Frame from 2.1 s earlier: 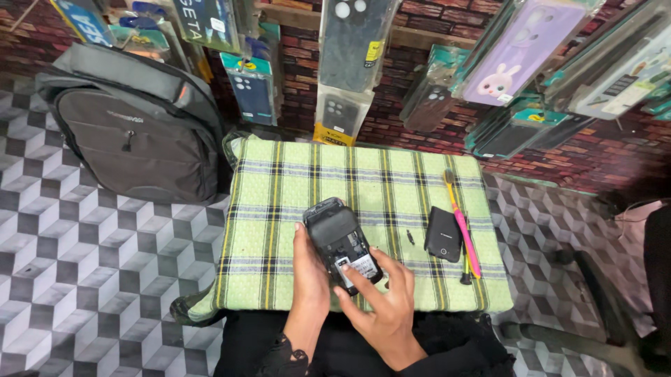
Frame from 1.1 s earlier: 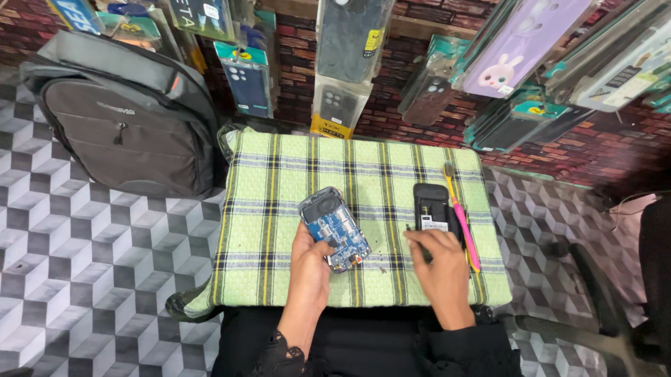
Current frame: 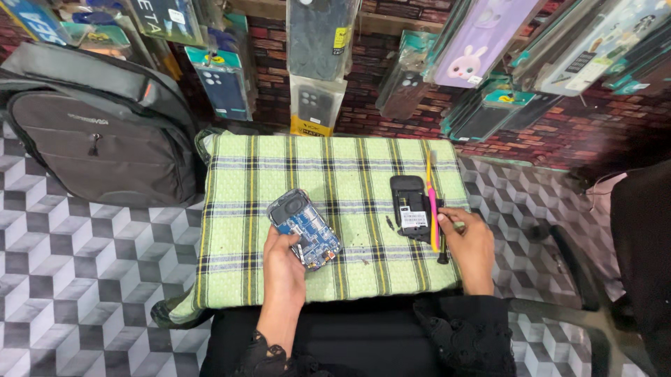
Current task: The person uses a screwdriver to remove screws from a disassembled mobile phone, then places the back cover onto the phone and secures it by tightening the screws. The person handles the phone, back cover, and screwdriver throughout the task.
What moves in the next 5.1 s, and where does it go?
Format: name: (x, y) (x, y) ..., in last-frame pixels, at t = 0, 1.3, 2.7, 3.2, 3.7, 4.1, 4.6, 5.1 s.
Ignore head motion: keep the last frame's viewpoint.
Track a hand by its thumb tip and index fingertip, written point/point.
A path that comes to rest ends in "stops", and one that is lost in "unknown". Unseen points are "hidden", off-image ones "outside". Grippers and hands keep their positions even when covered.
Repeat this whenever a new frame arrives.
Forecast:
opened phone with blue circuit board: (304, 229) (303, 235) (324, 242) stops
green and black screwdriver: (441, 232) (396, 218) (408, 234) (402, 238) (400, 246) stops
left hand: (294, 238)/(292, 210) (296, 228)/(301, 216) (345, 248)/(344, 240) (343, 247)/(344, 241) (341, 246)/(343, 241) (342, 247)/(345, 238) (342, 247)/(346, 242) (340, 245)/(345, 236)
right hand: (442, 217)/(445, 207) (375, 227)/(376, 217) (382, 239)/(432, 200) (377, 244)/(425, 205) (375, 248)/(444, 210) stops

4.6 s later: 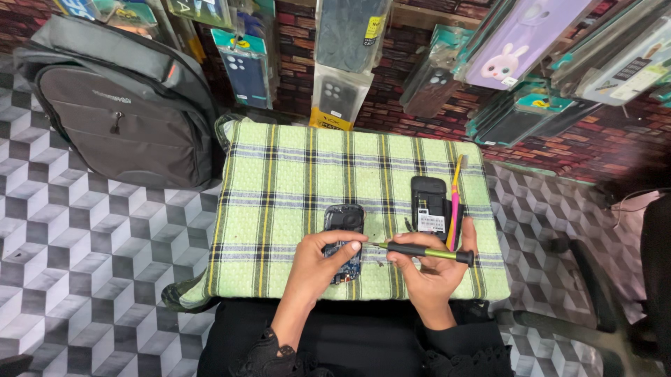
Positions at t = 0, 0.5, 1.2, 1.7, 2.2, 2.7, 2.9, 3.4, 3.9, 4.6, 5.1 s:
opened phone with blue circuit board: (343, 242) (343, 242) (354, 252) (361, 261) stops
green and black screwdriver: (425, 251) (425, 252) (438, 248) (426, 260) (417, 259) stops
left hand: (360, 245)/(365, 240) (358, 243)/(364, 234) (359, 234)/(356, 214) (366, 243)/(365, 240) stops
right hand: (392, 253)/(468, 219) (392, 253)/(472, 220) (413, 248)/(487, 236) (406, 253)/(471, 268) (400, 252)/(456, 267) (401, 252)/(453, 271) (401, 252)/(452, 271) (435, 269)/(408, 251) (405, 257)/(417, 248) (399, 256)/(442, 269) (416, 259)/(455, 267)

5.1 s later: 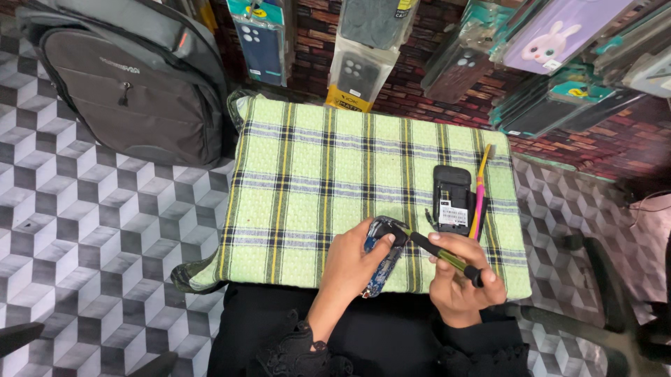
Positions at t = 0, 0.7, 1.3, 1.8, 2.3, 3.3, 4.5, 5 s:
green and black screwdriver: (440, 253) (438, 246) (445, 237) (439, 242) (435, 238) (433, 248) (436, 239) (432, 237)
right hand: (441, 254)/(487, 265) (432, 249)/(477, 257) (438, 243)/(483, 248) (428, 247)/(480, 250) (427, 240)/(469, 251) (413, 240)/(465, 255) (433, 242)/(474, 251) (425, 240)/(460, 245)

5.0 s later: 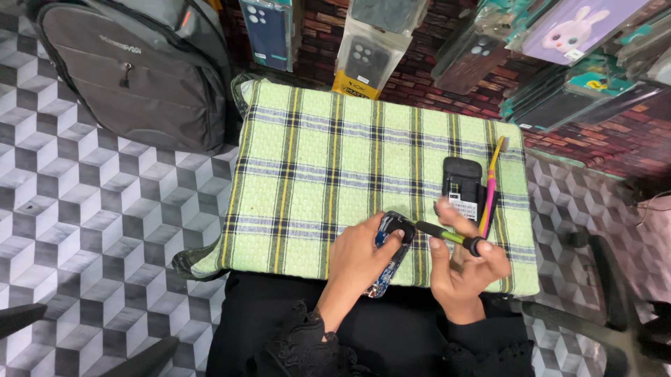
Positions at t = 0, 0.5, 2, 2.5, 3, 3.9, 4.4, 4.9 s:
opened phone with blue circuit board: (391, 251) (390, 254) (374, 224) (366, 226) stops
green and black screwdriver: (442, 234) (442, 235) (494, 218) (445, 222) (435, 216) (477, 236) (466, 240) (463, 239)
left hand: (402, 232)/(393, 230) (401, 232)/(391, 229) (357, 194)/(371, 202) (343, 195)/(360, 199) (345, 196)/(362, 202) (393, 224)/(391, 215) (391, 226)/(389, 216) (389, 225)/(389, 223)
right hand: (434, 236)/(473, 243) (430, 236)/(475, 245) (465, 222)/(537, 215) (428, 224)/(476, 217) (421, 220)/(462, 210) (443, 231)/(524, 238) (430, 233)/(509, 242) (427, 234)/(506, 240)

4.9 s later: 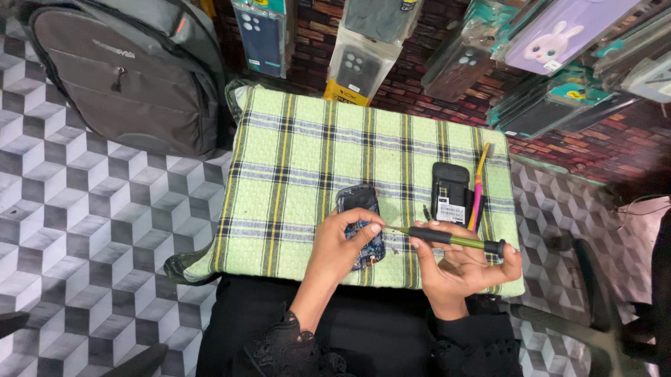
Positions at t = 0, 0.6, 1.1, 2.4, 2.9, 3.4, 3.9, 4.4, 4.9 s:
opened phone with blue circuit board: (361, 227) (362, 229) (364, 229) (369, 229) (374, 234) (382, 238) stops
green and black screwdriver: (452, 239) (450, 241) (455, 242) (461, 243) (478, 250) (457, 253) (445, 251) stops
left hand: (381, 227)/(381, 225) (380, 228)/(381, 224) (381, 229)/(381, 226) (368, 218)/(333, 177) (373, 213)/(375, 214) (384, 222)/(381, 212) stops
right hand: (418, 235)/(492, 239) (417, 238)/(491, 239) (420, 238)/(498, 241) (427, 239)/(508, 245) (439, 237)/(532, 267) (421, 242)/(509, 272) (412, 239)/(491, 271) stops

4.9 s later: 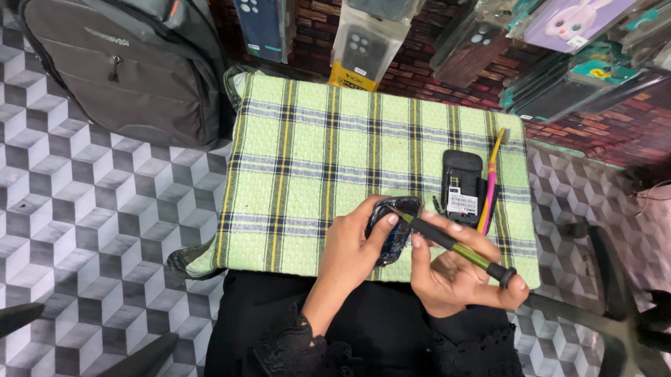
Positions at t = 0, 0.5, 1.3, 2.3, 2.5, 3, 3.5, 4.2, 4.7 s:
green and black screwdriver: (454, 245) (458, 249) (452, 259) (466, 255) (457, 256) (468, 254) (464, 257) (465, 263) (459, 260)
left hand: (394, 215)/(392, 202) (401, 216)/(397, 203) (406, 216)/(405, 203) (407, 220)/(405, 205) stops
right hand: (420, 233)/(506, 272) (429, 239)/(519, 289) (427, 245)/(510, 298) (445, 253)/(523, 295) (435, 245)/(524, 296) (449, 247)/(535, 290) (439, 255)/(527, 294) (436, 252)/(523, 295) (448, 255)/(524, 290)

